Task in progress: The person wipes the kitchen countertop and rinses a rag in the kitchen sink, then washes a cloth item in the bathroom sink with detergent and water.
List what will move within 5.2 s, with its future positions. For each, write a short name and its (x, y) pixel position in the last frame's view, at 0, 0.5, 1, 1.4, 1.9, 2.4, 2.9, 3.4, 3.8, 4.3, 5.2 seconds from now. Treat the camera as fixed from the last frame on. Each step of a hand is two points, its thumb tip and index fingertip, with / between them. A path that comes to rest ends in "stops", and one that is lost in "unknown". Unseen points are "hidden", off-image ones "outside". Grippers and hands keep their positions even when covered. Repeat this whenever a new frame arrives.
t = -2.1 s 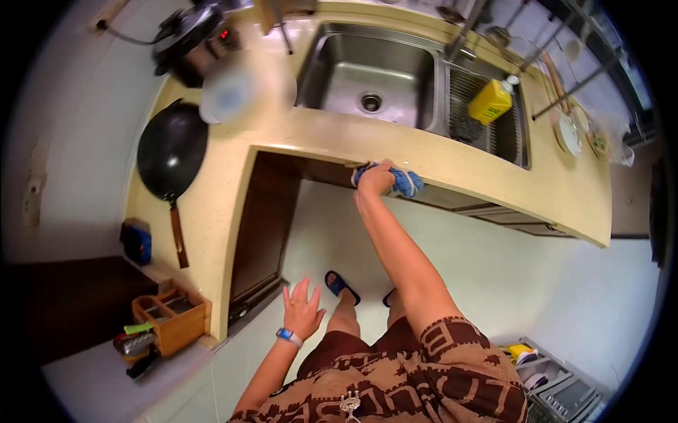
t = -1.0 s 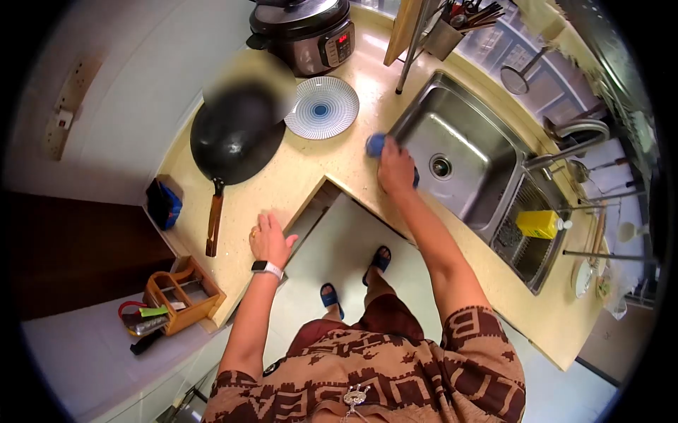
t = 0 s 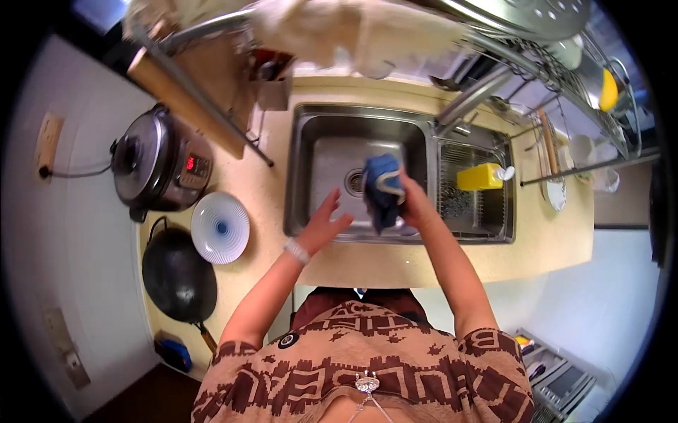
blue cleaning rag: (382, 190) (411, 153) (422, 148) (413, 149) (417, 172) (415, 167) (412, 148) (399, 149) (371, 152) (371, 143) (373, 141)
left hand: (351, 215)/(340, 191) (387, 130)/(411, 133) (411, 125)/(421, 130) (413, 140)/(416, 136) (411, 149)/(418, 149) (408, 139)/(408, 138) (390, 143)/(398, 146) (390, 149)/(397, 144) (404, 151)/(400, 146) (401, 145)/(399, 138) (406, 141)/(407, 127)
right hand: (400, 166)/(378, 175) (476, 112)/(478, 113) (473, 108)/(472, 108) (424, 152)/(424, 150) (417, 139)/(415, 136) (431, 135)/(420, 145) (408, 143)/(407, 145) (393, 152)/(392, 144) (416, 149)/(419, 140) (387, 178)/(393, 160) (386, 178)/(394, 158)

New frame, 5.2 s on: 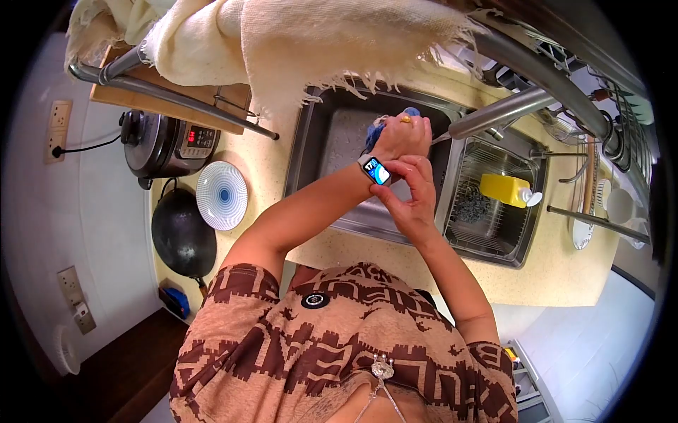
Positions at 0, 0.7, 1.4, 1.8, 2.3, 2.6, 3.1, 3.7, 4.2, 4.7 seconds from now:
blue cleaning rag: (379, 132) (418, 157) (396, 144) (409, 159) (406, 141) (419, 147) (429, 143) (442, 159) (430, 170) (421, 156)
left hand: (419, 139)/(423, 122) (419, 126)/(422, 126) (388, 133)/(395, 139) (401, 128)/(408, 141) (415, 132)/(413, 138) (421, 147)/(410, 132) (387, 127)/(395, 121) (420, 177)/(428, 147) (425, 138)/(443, 150) (396, 153)/(397, 149)
right hand: (373, 189)/(386, 167) (436, 147)/(427, 143) (401, 144)/(407, 141) (417, 140)/(416, 139) (428, 131)/(418, 137) (444, 131)/(431, 136) (490, 155)/(478, 152) (472, 132)/(456, 132) (469, 150)/(451, 156) (467, 147)/(456, 144)

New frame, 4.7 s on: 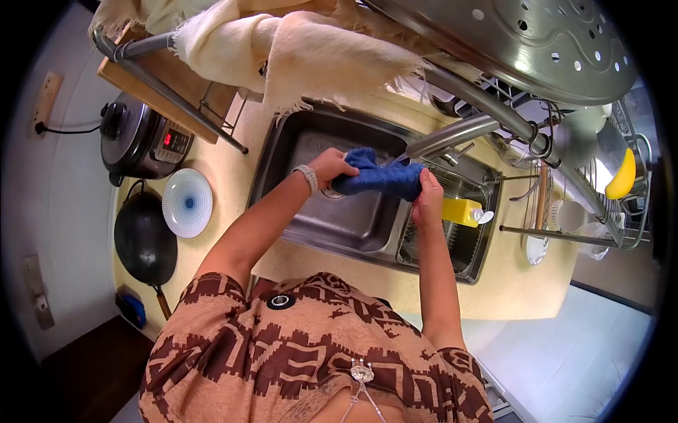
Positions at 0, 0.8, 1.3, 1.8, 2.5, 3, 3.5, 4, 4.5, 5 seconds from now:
left hand: (357, 173)/(358, 169) (362, 149)/(358, 153) (363, 158)/(379, 166) (368, 158)/(379, 172) (379, 165)/(373, 166) (364, 167)/(365, 150) (378, 166)/(380, 161) (359, 165)/(358, 158) (362, 176)/(369, 177) (382, 164)/(382, 168)
right hand: (423, 170)/(412, 167) (404, 170)/(400, 165) (344, 179)/(349, 171) (382, 166)/(387, 164) (386, 158)/(373, 163) (421, 168)/(421, 161) (389, 176)/(389, 174) (427, 172)/(423, 171) (383, 164)/(387, 168) (386, 169)/(392, 164)

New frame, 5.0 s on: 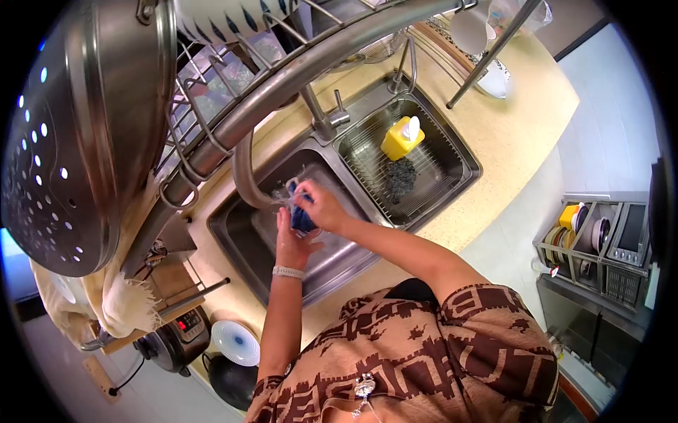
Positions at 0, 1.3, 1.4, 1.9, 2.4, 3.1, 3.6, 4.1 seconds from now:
blue cleaning rag: (301, 209) (298, 198) (296, 202) (298, 228) (301, 231) (306, 235) (307, 257) (306, 236)
left hand: (283, 207)/(294, 202) (297, 191)/(298, 187) (300, 194)/(294, 188) (309, 233)/(306, 223) (319, 252)/(310, 240) (321, 246)/(319, 246) (332, 268)/(326, 251) (325, 235)/(301, 226)
right hand: (295, 202)/(297, 190) (318, 157)/(316, 154) (334, 126)/(339, 112) (325, 215)/(292, 209) (310, 249)/(310, 241) (316, 238)/(298, 219) (266, 248)/(259, 245) (284, 217)/(286, 214)

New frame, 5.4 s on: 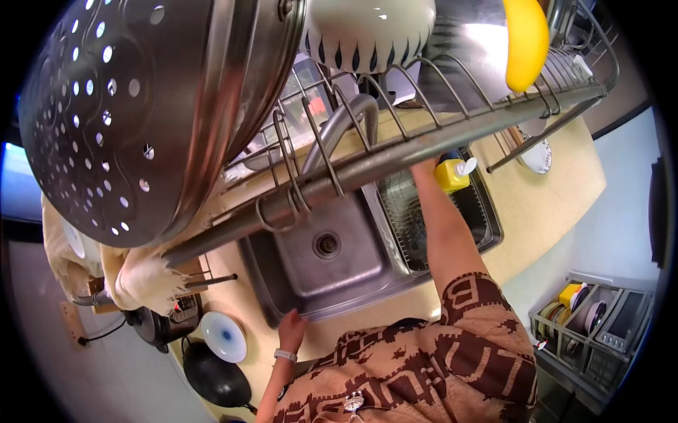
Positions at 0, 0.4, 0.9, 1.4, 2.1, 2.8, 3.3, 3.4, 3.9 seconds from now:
blue cleaning rag: hidden (400, 172) (401, 163) (397, 155) (383, 151) (355, 225) (333, 279) (349, 233) (363, 206)
left hand: (307, 320)/(297, 310) (311, 311)/(302, 300) (314, 311)/(306, 299) (317, 244)/(312, 225) (337, 173)/(340, 150) (240, 242)/(237, 235) (329, 297)/(325, 278) (306, 307)/(290, 290) (282, 350)/(262, 336)
right hand: (406, 151)/(432, 134) (394, 181)/(391, 171) (412, 135)/(412, 126) (371, 135)/(364, 136) (401, 173)/(403, 161) (408, 240)/(404, 236) (331, 270)/(326, 260) (349, 231)/(340, 220) (371, 226)/(362, 208)

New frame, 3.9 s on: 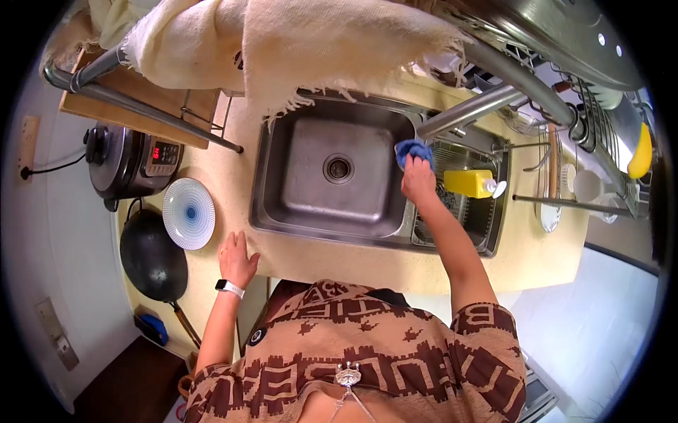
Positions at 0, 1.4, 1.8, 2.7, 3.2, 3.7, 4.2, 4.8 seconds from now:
blue cleaning rag: (412, 154) (314, 262) (499, 273) (533, 275) (546, 277) (565, 264) (561, 282) hidden
left hand: (254, 256)/(240, 231) (256, 264)/(244, 235) (287, 269)/(275, 248) (416, 271)/(421, 246) (480, 289)/(488, 268) (474, 300)/(478, 280) (397, 348)/(388, 338) (352, 403)/(340, 400)
right hand: (408, 175)/(410, 155) (316, 277)/(301, 266) (483, 282)/(494, 270) (513, 276)/(523, 267) (516, 280)/(524, 265) (552, 261)/(560, 254) (525, 262)/(526, 258) (389, 317)/(393, 311)

